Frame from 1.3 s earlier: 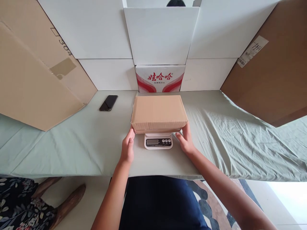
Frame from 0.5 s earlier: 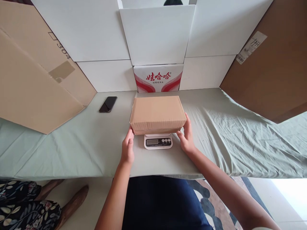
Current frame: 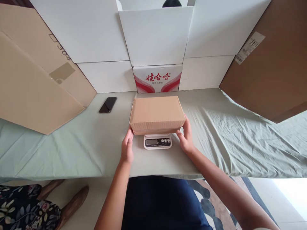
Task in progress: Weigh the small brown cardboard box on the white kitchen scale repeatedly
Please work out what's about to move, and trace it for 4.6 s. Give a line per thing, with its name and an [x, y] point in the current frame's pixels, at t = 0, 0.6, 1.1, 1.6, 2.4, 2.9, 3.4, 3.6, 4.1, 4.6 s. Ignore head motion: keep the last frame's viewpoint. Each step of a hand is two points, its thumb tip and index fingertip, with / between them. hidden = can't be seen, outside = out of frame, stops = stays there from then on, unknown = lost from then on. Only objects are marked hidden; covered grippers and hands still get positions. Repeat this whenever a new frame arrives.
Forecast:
small brown cardboard box: [157, 116] [158, 115] [159, 114] [156, 101] stops
left hand: [128, 137]/[131, 124] [119, 137]/[124, 123] [129, 136]/[134, 123] [135, 107]/[140, 105] [118, 107]/[123, 104] [120, 107]/[124, 104] [122, 107]/[125, 104] [124, 106]/[127, 104] [130, 107]/[132, 104] [136, 108]/[141, 105]
right hand: [178, 130]/[183, 113] [187, 122]/[190, 111] [178, 125]/[181, 108] [170, 104]/[174, 93] [185, 101]/[193, 93] [185, 102]/[191, 94] [184, 101]/[190, 94] [184, 102]/[189, 94] [183, 102]/[185, 95] [173, 106]/[173, 96]

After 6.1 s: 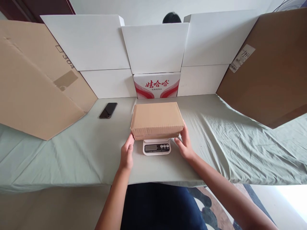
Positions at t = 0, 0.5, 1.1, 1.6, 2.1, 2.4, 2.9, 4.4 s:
small brown cardboard box: [157, 121] [158, 121] [157, 121] [157, 121] [156, 116] [154, 104] [155, 106] [155, 106]
left hand: [130, 143]/[132, 131] [130, 144]/[131, 130] [125, 141]/[126, 128] [126, 141]/[127, 129] [129, 135]/[133, 124] [135, 110]/[139, 108] unknown
right hand: [175, 138]/[181, 120] [179, 136]/[186, 119] [187, 129]/[192, 117] [184, 129]/[186, 118] [176, 128]/[181, 112] [166, 108]/[173, 96] [171, 109]/[177, 99] [188, 107]/[193, 100]

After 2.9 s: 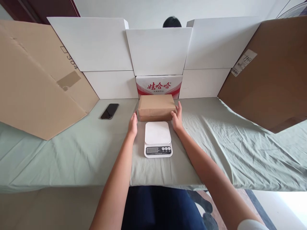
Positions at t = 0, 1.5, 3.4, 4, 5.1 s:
small brown cardboard box: [157, 108] [157, 108] [157, 107] [162, 123] [161, 123]
right hand: [173, 112]/[179, 101] [190, 109]/[195, 103] [170, 112]/[171, 103] [181, 139]/[184, 122] [179, 141]/[184, 123]

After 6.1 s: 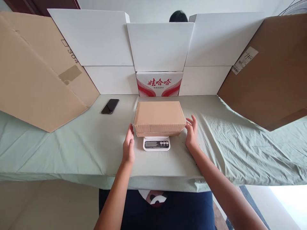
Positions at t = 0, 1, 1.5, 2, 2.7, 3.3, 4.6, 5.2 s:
small brown cardboard box: [160, 119] [159, 115] [157, 103] [157, 104] [157, 104] [157, 100] [157, 118] [157, 118]
left hand: [132, 137]/[130, 125] [134, 132]/[136, 121] [141, 110]/[143, 110] [127, 109]/[127, 106] [134, 110]/[133, 107] [143, 118]/[138, 106] [139, 143]/[132, 127] [138, 143]/[130, 126]
right hand: [188, 123]/[191, 115] [177, 125]/[182, 111] [170, 107]/[174, 98] [177, 106]/[183, 100] unknown

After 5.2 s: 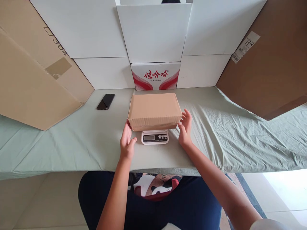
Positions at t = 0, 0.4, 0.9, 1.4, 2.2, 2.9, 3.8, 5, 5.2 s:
small brown cardboard box: [154, 112] [155, 112] [156, 95] [154, 96] [154, 95] [156, 110] stops
left hand: [136, 137]/[128, 121] [137, 137]/[128, 121] [137, 114]/[135, 101] [134, 103]/[137, 102] [134, 101]/[139, 101] [130, 129]/[137, 121] [129, 127]/[135, 118] stops
right hand: [179, 122]/[184, 110] [177, 122]/[180, 109] [170, 106]/[179, 89] [165, 105]/[172, 92] [166, 105]/[168, 94] [173, 124]/[178, 109] [174, 121]/[176, 108] stops

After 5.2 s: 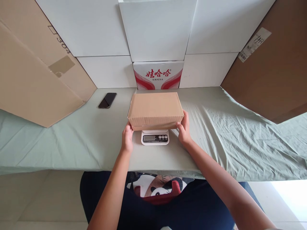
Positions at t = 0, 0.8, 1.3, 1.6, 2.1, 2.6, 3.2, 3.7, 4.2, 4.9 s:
small brown cardboard box: [155, 111] [156, 111] [156, 111] [155, 92] [155, 97] [155, 97] [154, 94] [155, 108] [156, 112] [156, 111]
left hand: [126, 127]/[135, 119] [127, 126]/[135, 118] [128, 128]/[134, 117] [127, 104]/[136, 99] [133, 101]/[138, 99] [119, 100]/[123, 96] [133, 102]/[138, 98] [130, 133]/[128, 115] [132, 133]/[130, 116] [130, 132]/[127, 116]
right hand: [177, 122]/[177, 110] [176, 122]/[178, 111] [176, 122]/[180, 107] [171, 104]/[180, 88] [168, 104]/[173, 93] [176, 100]/[182, 91] [166, 104]/[175, 89] [171, 127]/[183, 107] [172, 126]/[183, 107] [178, 123]/[187, 105]

